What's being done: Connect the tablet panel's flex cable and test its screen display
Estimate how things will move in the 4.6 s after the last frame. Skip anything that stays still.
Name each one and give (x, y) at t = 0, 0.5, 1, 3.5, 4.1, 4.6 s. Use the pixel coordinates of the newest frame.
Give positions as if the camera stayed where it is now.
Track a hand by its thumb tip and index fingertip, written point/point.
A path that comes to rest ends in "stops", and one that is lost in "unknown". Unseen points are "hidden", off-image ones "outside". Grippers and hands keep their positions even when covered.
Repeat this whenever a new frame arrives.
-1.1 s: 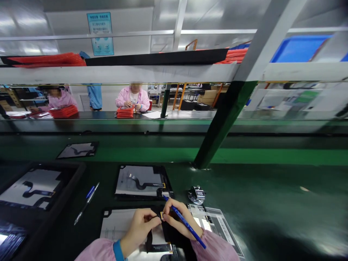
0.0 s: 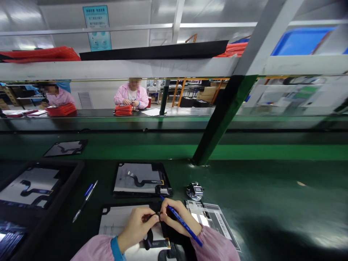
tablet display panel: (139, 234) (139, 234) (139, 234) hidden (134, 204) (138, 200)
blue pen: (183, 222) (179, 225) (178, 226) hidden (177, 218) (175, 221)
left hand: (160, 215)/(159, 225) (157, 217)/(156, 228) (154, 219)/(154, 229) unknown

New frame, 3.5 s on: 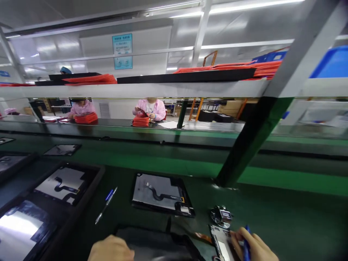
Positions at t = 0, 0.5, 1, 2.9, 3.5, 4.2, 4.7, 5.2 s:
tablet display panel: hidden (158, 214) (160, 212) (160, 210) (154, 203) (157, 208) (159, 209) (153, 201)
blue pen: hidden (204, 239) (202, 243) (214, 233) (202, 211) (204, 219) (209, 221) (189, 218)
clear protective film: hidden hidden hidden hidden (161, 189) (157, 197) (167, 178) (154, 200)

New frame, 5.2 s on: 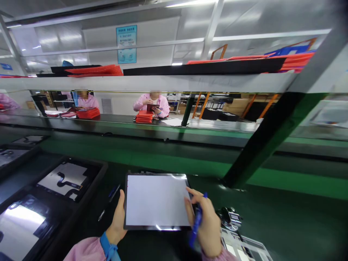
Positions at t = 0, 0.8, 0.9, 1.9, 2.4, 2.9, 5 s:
tablet display panel: (158, 201) (158, 199) (158, 199) (154, 200) (155, 201) (156, 203) (161, 243)
blue pen: (197, 221) (210, 219) (211, 224) (216, 227) (216, 227) (262, 260) outside
left hand: (125, 191)/(141, 191) (129, 194)/(133, 194) (129, 194)/(133, 194) (133, 199)/(132, 193) (133, 201)/(131, 191) (136, 203)/(131, 192) (131, 220)/(144, 212)
right hand: (185, 199)/(190, 205) (194, 194)/(197, 199) (193, 197)/(196, 203) (192, 215)/(198, 207) (192, 217)/(199, 208) (227, 218)/(234, 226) (208, 240)/(201, 255)

